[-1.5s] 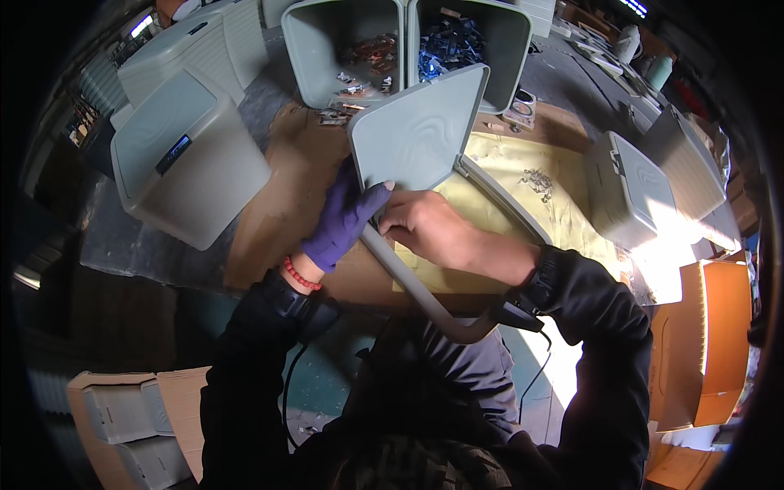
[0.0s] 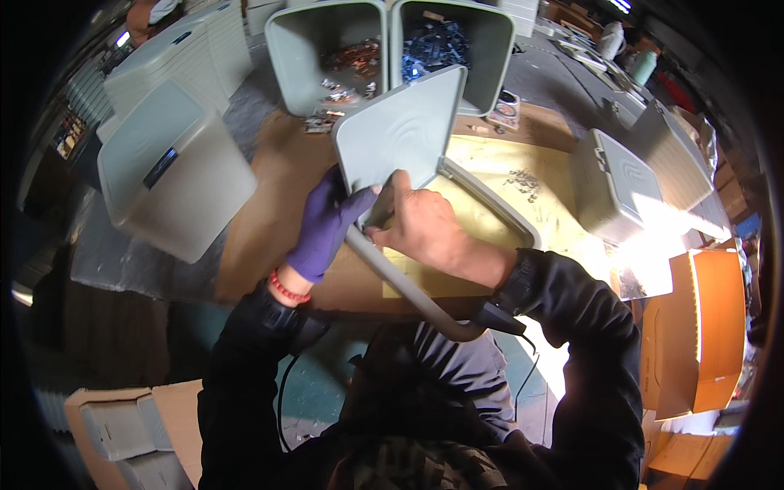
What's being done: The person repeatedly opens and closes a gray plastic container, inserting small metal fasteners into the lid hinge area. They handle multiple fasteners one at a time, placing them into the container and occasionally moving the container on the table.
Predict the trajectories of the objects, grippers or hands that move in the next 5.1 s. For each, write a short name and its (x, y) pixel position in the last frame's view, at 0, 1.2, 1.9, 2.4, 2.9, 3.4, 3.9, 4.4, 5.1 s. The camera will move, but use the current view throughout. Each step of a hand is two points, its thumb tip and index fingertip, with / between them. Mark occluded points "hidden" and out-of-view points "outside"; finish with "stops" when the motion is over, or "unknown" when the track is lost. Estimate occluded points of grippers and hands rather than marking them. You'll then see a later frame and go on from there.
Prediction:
gray plastic hinged lid with frame: (410, 178) (407, 193) (411, 197) (411, 194) (368, 177) (379, 165) (373, 167) (424, 168) (396, 203)
shiny blue latch button: hidden hidden hidden hidden hidden (455, 246) hidden hidden (422, 276)
left hand: (376, 192)/(370, 172) (373, 201)/(371, 200) (375, 202)/(369, 198) (369, 196)/(363, 189) (331, 178)/(318, 162) (305, 163)/(276, 132) (420, 279)/(415, 255) (382, 274)/(359, 263) (423, 284)/(396, 229)
right hand: (375, 230)/(398, 192) (445, 167)/(441, 163) (452, 171)/(450, 169) (446, 159)/(456, 138) (426, 104)/(435, 90) (452, 260)/(444, 241) (445, 286)/(438, 243) (386, 316)/(416, 214) (467, 271)/(514, 187)

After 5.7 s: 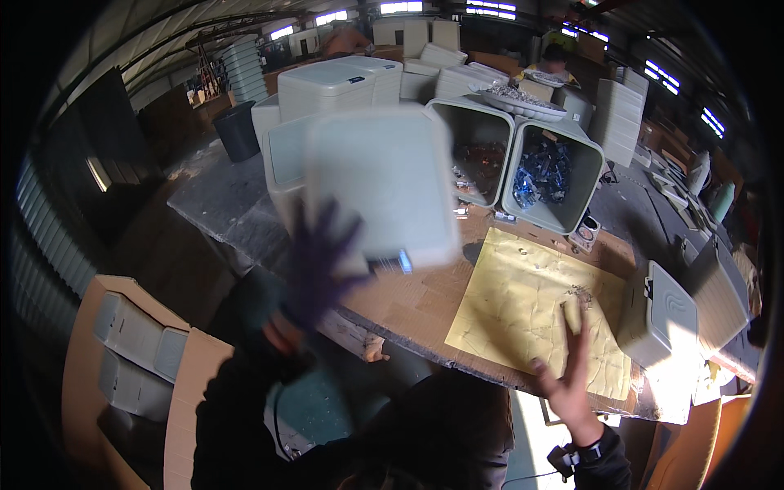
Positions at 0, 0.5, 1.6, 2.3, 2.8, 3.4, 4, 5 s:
gray plastic hinged lid with frame: (380, 186) (319, 139) (315, 145) stops
gray plastic hinged lid with frame: (673, 309) (673, 309) (487, 282) (497, 277) (499, 276) (488, 284) (478, 285) (496, 292)
shiny blue latch button: (390, 262) (323, 163) stops
small metal spring: hidden hidden hidden hidden hidden hidden (573, 284) (519, 263)
left hand: (368, 275)/(360, 224) (313, 178)/(296, 148) (464, 259)/(457, 254) (466, 270)/(467, 254) (466, 265)/(467, 253) (466, 277)/(467, 267) (459, 264)/(458, 265) (464, 267)/(463, 259)
right hand: (539, 362)/(584, 300) (695, 356)/(711, 343) (561, 308)/(568, 304) (459, 290)/(459, 288) (456, 294)/(457, 290) (531, 279)/(536, 266) (571, 292)/(571, 284) (524, 266)/(525, 262)

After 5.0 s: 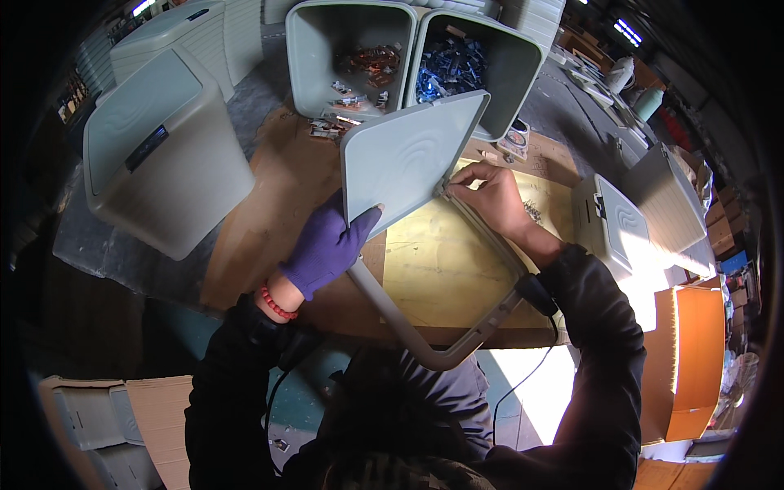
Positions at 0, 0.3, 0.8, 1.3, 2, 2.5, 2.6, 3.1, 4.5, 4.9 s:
gray plastic hinged lid with frame: (416, 218) (418, 217) (415, 217) (418, 214) (362, 183) (385, 171) (386, 171) (380, 178) (405, 251) (390, 253)
shiny blue latch button: hidden hidden hidden hidden (422, 137) (437, 268) (435, 270) hidden (444, 320) (413, 342)
left hand: (377, 213)/(373, 200) (378, 212)/(372, 201) (378, 210)/(370, 205) (377, 209)/(369, 201) (316, 179)/(302, 165) (348, 198)/(315, 157) (390, 251)/(371, 201) (443, 291)/(422, 241) (453, 336)/(431, 258) (386, 359)/(364, 297)
right hand: (451, 190)/(452, 184) (455, 190)/(454, 184) (456, 197)/(454, 195) (445, 180)/(472, 133) (428, 146)/(427, 129) (445, 279)/(442, 258) (446, 284)/(443, 265) (433, 285)/(431, 249) (506, 283)/(521, 219) (490, 312)/(513, 239)

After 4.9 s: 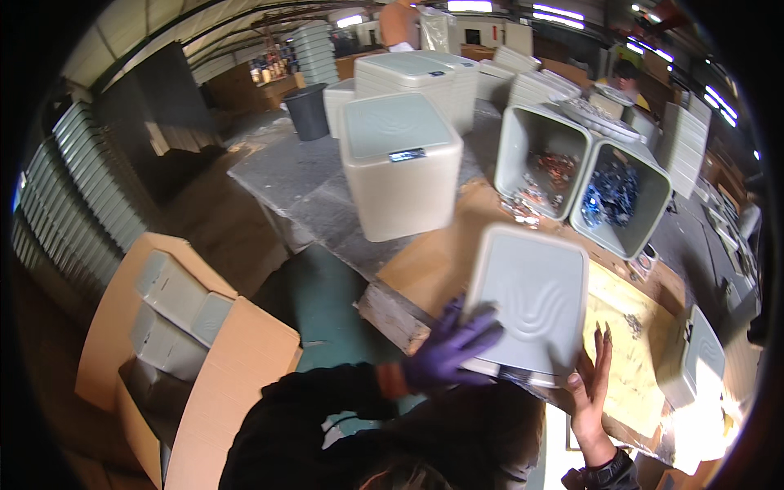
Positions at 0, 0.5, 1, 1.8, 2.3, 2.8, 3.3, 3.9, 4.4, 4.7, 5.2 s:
gray plastic hinged lid with frame: (529, 304) (395, 121) (401, 127) stops
gray plastic hinged lid with frame: (703, 353) (703, 353) (721, 343) (551, 287) (555, 288) (566, 283) (563, 280) (563, 279) (559, 278) (552, 289) (550, 290)
shiny blue latch button: (407, 154) (397, 142) (399, 143) stops
left hand: (488, 379)/(499, 326) (373, 166)/(365, 125) (444, 200)/(451, 164) (530, 256)/(529, 248) (536, 278)/(539, 261) (537, 272)/(540, 264) (537, 269)/(539, 263) (536, 268)/(540, 261) (534, 260)/(535, 260) (532, 285)/(536, 271) (529, 273)/(526, 271)
right hand: (577, 373)/(613, 329) (712, 376)/(735, 361) (726, 394)/(733, 386) (625, 321)/(629, 311) (581, 314)/(579, 307) (527, 298)/(529, 292) (524, 295)/(527, 292) (523, 298)/(529, 295) (521, 297)/(546, 284) (571, 294)/(582, 289) (616, 316)/(623, 308)

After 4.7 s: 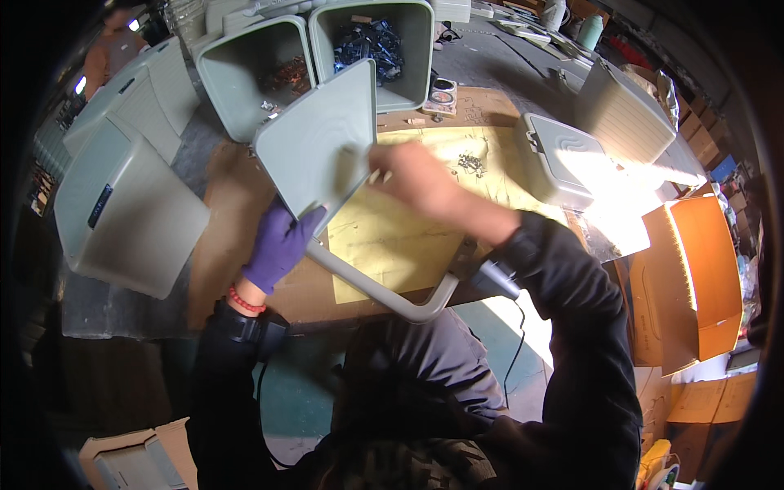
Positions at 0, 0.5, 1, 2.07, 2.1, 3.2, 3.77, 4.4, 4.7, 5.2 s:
gray plastic hinged lid with frame: (349, 196) (347, 200) (355, 198) (358, 196) (359, 195) (305, 190) (303, 192) (303, 192) (303, 192) (295, 192)
shiny blue latch button: hidden hidden hidden hidden hidden (381, 112) (361, 197) (385, 253) (381, 264) hidden
left hand: (321, 212)/(316, 194) (308, 204)/(307, 202) (312, 201)/(312, 195) (312, 200)/(311, 198) (312, 201)/(311, 198) (264, 191)/(258, 185) (374, 265)/(322, 168) (392, 307)/(328, 207) (423, 313)/(361, 212) (353, 278)/(351, 261)
right hand: (372, 187)/(383, 172) (444, 168)/(447, 156) (404, 164)/(392, 157) (386, 163)/(387, 153) (385, 162)/(386, 149) (389, 126)/(378, 104) (389, 197)/(379, 183) (392, 240)/(391, 239) (387, 251)/(387, 246) (391, 273)/(380, 240)

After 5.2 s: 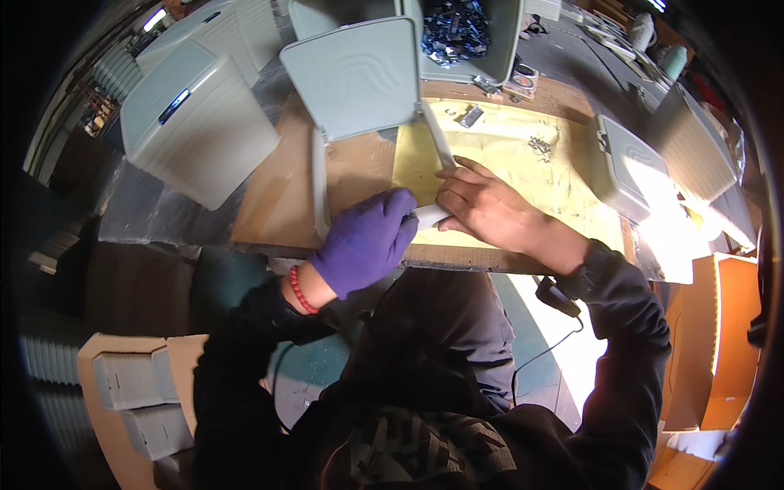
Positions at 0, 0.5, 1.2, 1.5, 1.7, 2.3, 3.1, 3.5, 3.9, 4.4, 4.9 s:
gray plastic hinged lid with frame: (370, 129) (405, 114) (391, 133) (410, 167) (405, 171) (165, 77) (163, 88) stops
gray plastic hinged lid with frame: (633, 162) (633, 162) (633, 162) (633, 162) (633, 162) (633, 162) (596, 150) (453, 206) (424, 156) (429, 133) (423, 137)
shiny blue latch button: hidden hidden (434, 222) (441, 227) (439, 228) (180, 96) (168, 101) stops
left hand: (408, 221)/(409, 205) (371, 158)/(363, 156) (416, 42)/outside (436, 269)/(427, 201) (430, 267)/(413, 192) (171, 125)/(149, 93) (289, 138)/(283, 65) (399, 169)/(410, 155) (376, 130)/(375, 129) (388, 148)/(388, 135) (386, 143)/(387, 132)
right hand: (444, 228)/(441, 193) (391, 192)/(424, 103) (476, 226)/(487, 139) (497, 224)/(511, 148) (492, 212)/(513, 145) (615, 161)/(628, 131) (660, 163)/(667, 145) (529, 164)/(526, 145) (545, 161)/(549, 152) (391, 165)/(391, 159) (387, 177)/(391, 172)

